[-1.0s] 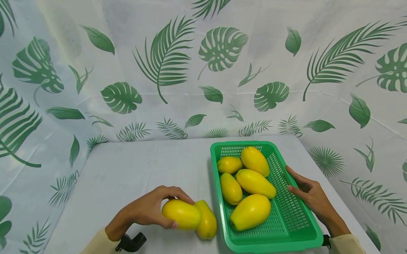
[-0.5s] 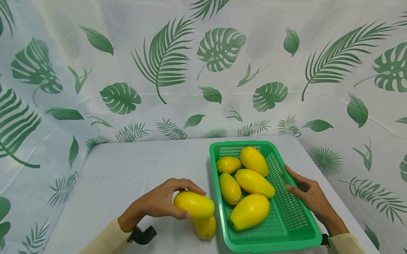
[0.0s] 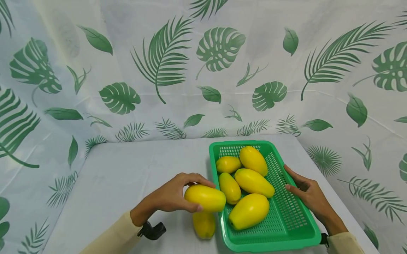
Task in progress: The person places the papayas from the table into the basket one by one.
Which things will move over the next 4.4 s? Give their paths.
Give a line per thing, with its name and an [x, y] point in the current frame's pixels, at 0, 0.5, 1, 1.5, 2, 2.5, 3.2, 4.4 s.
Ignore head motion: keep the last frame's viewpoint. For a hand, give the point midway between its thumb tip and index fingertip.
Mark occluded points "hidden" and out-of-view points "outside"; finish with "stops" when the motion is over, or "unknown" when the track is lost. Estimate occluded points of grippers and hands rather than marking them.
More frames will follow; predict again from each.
yellow papaya: [205, 198] [221, 194] [236, 192] [250, 195] [266, 202] [276, 209] [277, 215] [283, 223]
left hand: [216, 196] [232, 191] [247, 188] [261, 192] [275, 198] [285, 204] [285, 208] [244, 189]

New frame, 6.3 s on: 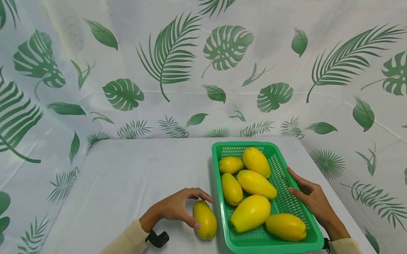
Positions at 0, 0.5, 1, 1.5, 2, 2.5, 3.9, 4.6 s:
yellow papaya: [205, 219] [208, 221] [206, 227] [199, 223] [202, 219] [208, 211] [242, 183] [246, 187]
left hand: [215, 211] [216, 218] [214, 221] [208, 217] [209, 212] [215, 203] [248, 179] [253, 183]

